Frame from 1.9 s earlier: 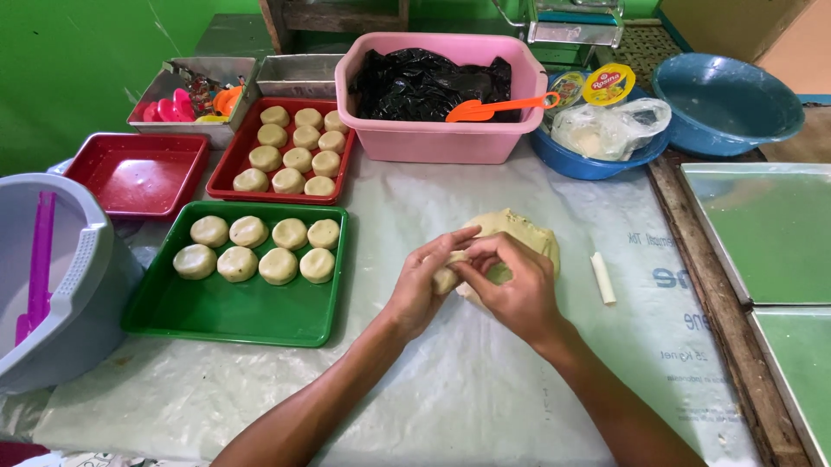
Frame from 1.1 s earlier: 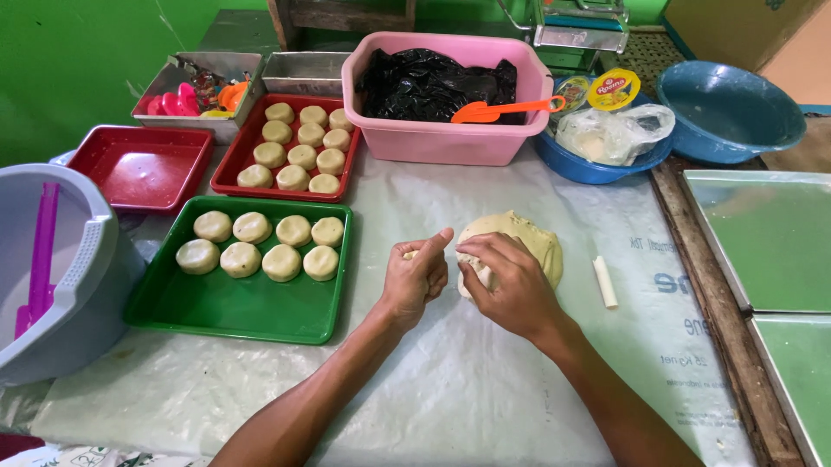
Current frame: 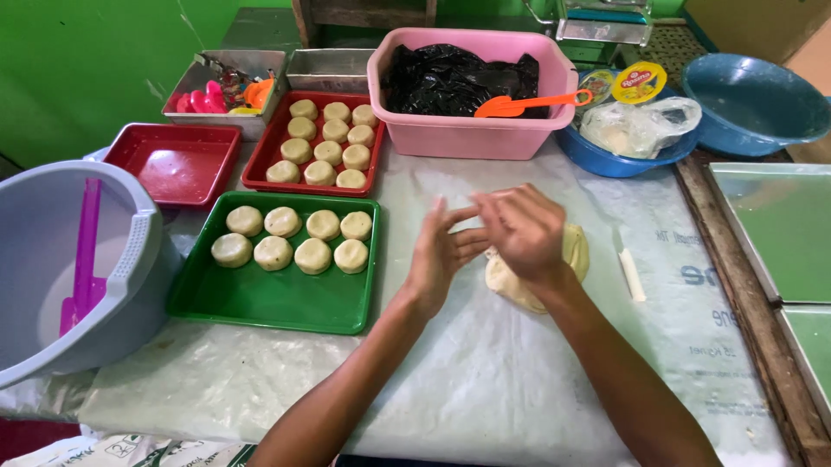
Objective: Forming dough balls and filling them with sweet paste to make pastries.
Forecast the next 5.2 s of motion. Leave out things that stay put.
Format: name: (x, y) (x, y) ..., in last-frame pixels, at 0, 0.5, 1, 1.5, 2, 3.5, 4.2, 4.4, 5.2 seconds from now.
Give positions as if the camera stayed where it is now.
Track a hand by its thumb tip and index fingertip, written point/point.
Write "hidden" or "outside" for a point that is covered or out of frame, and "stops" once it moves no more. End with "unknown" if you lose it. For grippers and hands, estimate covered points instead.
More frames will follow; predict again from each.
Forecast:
small round dough piece: (449, 255) (445, 264) hidden hidden hidden (447, 248) (454, 227) (456, 227) (447, 245)
left hand: (423, 199)/(481, 211) (417, 202)/(470, 193) (454, 207)/(485, 200) (439, 196)/(449, 250) (440, 207)/(457, 219) (447, 229)/(458, 208) (485, 241)/(459, 200) (483, 235)/(468, 206) (450, 216)/(457, 237)
right hand: (477, 193)/(476, 210) (444, 227)/(420, 227) (414, 276)/(445, 187) (464, 224)/(460, 197) (455, 245)/(441, 235) (512, 237)/(501, 229) (507, 271)/(513, 257) (502, 257)/(502, 243) (516, 256)/(518, 258)

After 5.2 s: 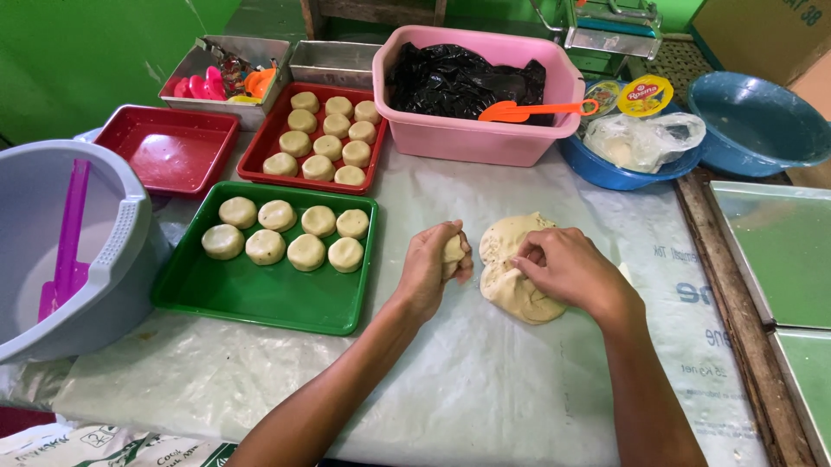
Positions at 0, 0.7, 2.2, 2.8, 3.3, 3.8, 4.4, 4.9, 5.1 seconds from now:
small round dough piece: (453, 252) (458, 257) hidden hidden (454, 278) (472, 269) (500, 274) (498, 262) (506, 269)
left hand: (458, 222)/(464, 244) (471, 238)/(474, 232) (434, 210)/(479, 230) (422, 211)/(478, 198) (421, 254)/(415, 169) (479, 300)/(462, 182) (523, 348)/(487, 201) (519, 290)/(469, 192) (538, 329)/(484, 208)
right hand: (522, 267)/(524, 269) (518, 258)/(516, 249) (439, 262)/(443, 229) (423, 305)/(429, 243) (482, 289)/(462, 205) (470, 270)/(466, 211) (519, 220)/(486, 194) (553, 235)/(502, 174) (527, 223)/(513, 182)

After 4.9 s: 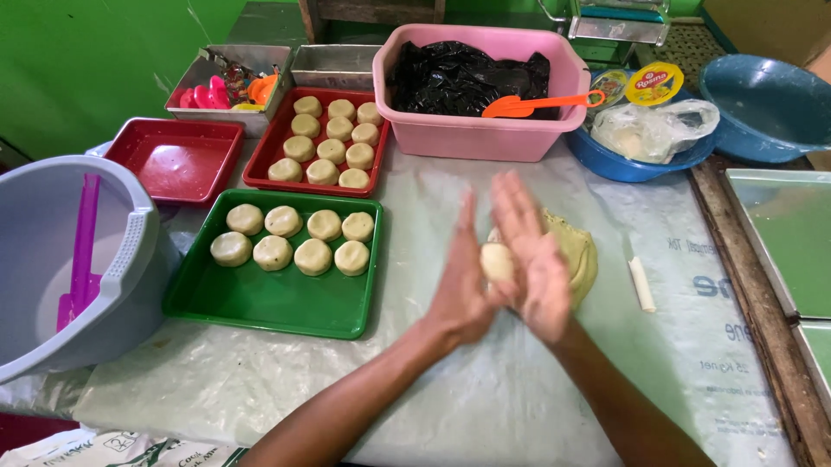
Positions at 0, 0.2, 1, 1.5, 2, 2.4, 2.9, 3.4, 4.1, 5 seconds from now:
small round dough piece: (496, 262) (505, 269) (499, 266) (488, 266) (450, 269) (507, 271) (466, 260) (455, 263) (480, 271) (453, 267)
left hand: (517, 290)/(466, 192) (537, 330)/(481, 207) (507, 323)/(476, 201) (489, 271)/(455, 183) (427, 228)/(419, 179) (522, 326)/(489, 209) (465, 256)/(444, 184) (468, 253)/(434, 180) (509, 306)/(473, 193) (433, 221)/(422, 173)
right hand: (548, 234)/(497, 172) (525, 221)/(511, 180) (504, 220)/(491, 189) (500, 237)/(486, 190) (453, 280)/(453, 237) (521, 250)/(503, 186) (478, 271)/(468, 204) (473, 260)/(458, 227) (511, 231)/(462, 213) (490, 265)/(452, 223)

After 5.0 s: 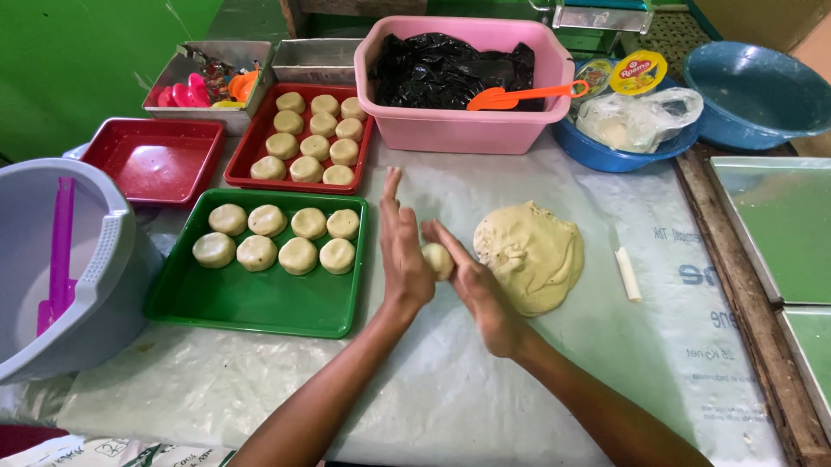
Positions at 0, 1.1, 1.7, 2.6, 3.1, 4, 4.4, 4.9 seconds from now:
small round dough piece: (438, 261) (482, 264) (456, 243) (469, 240) (476, 248) (457, 235) (447, 232) (449, 247)
left hand: (415, 215)/(404, 167) (502, 263)/(492, 248) (466, 208)/(476, 250) (484, 241)/(449, 199) (475, 230)/(445, 205) (477, 234)/(452, 195) (493, 245)/(479, 205) (491, 264)/(476, 255)
right hand: (473, 258)/(436, 217) (543, 234)/(492, 177) (441, 264)/(443, 211) (451, 257)/(452, 218) (444, 253)/(462, 240) (451, 255)/(448, 211) (449, 249)/(448, 209) (447, 251)/(434, 232)

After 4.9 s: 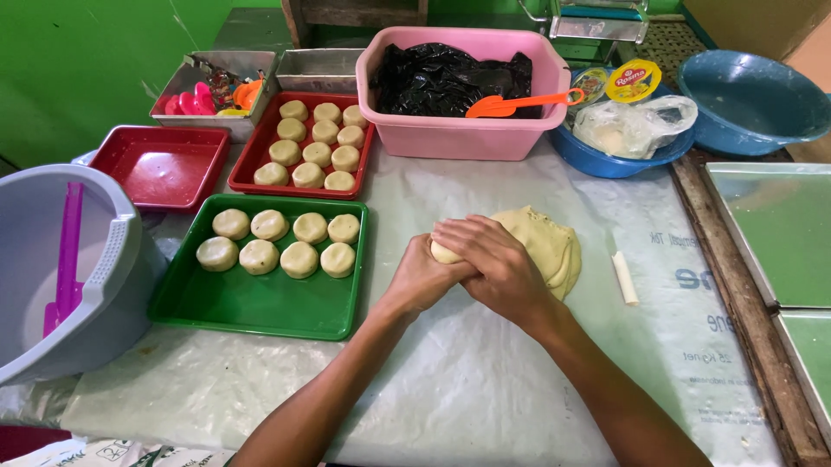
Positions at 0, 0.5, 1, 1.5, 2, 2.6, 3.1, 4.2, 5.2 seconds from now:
small round dough piece: (447, 249) (445, 250) (443, 251) (445, 248) (440, 238) (459, 237) (478, 255) (471, 247) (462, 239)
left hand: (488, 266)/(473, 257) (484, 268)/(475, 260) (480, 269)/(472, 261) (487, 266)/(470, 259) (478, 253)/(468, 234) (468, 232)/(454, 204) (488, 261)/(459, 201) (483, 262)/(452, 199) (467, 239)/(441, 199)
right hand: (444, 253)/(431, 234) (438, 258)/(424, 244) (449, 254)/(429, 237) (449, 253)/(431, 229) (448, 257)/(448, 202) (444, 252)/(454, 219) (442, 261)/(452, 248) (450, 270)/(445, 236) (444, 270)/(443, 218)

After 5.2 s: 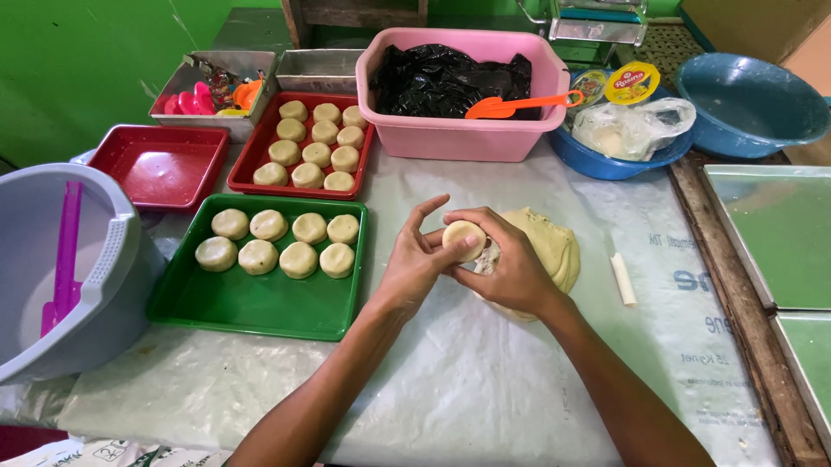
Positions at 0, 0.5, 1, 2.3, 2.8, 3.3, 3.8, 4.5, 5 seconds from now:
small round dough piece: (464, 240) (466, 242) (465, 240) (475, 254) (476, 254) (463, 250) (462, 249) (633, 170) (439, 172)
left hand: (468, 240)/(442, 199) (477, 246)/(444, 196) (478, 249)/(450, 194) (493, 276)/(473, 204) (491, 272)/(472, 204) (469, 238)/(448, 195) (483, 255)/(438, 196) (566, 219)/(529, 177) (684, 341)/(665, 317)
right hand: (446, 270)/(445, 218) (455, 261)/(452, 224) (457, 263)/(454, 220) (451, 267)/(451, 231) (450, 276)/(448, 238) (452, 267)/(448, 228) (464, 258)/(454, 229) (623, 197)/(640, 146) (452, 205)/(437, 154)

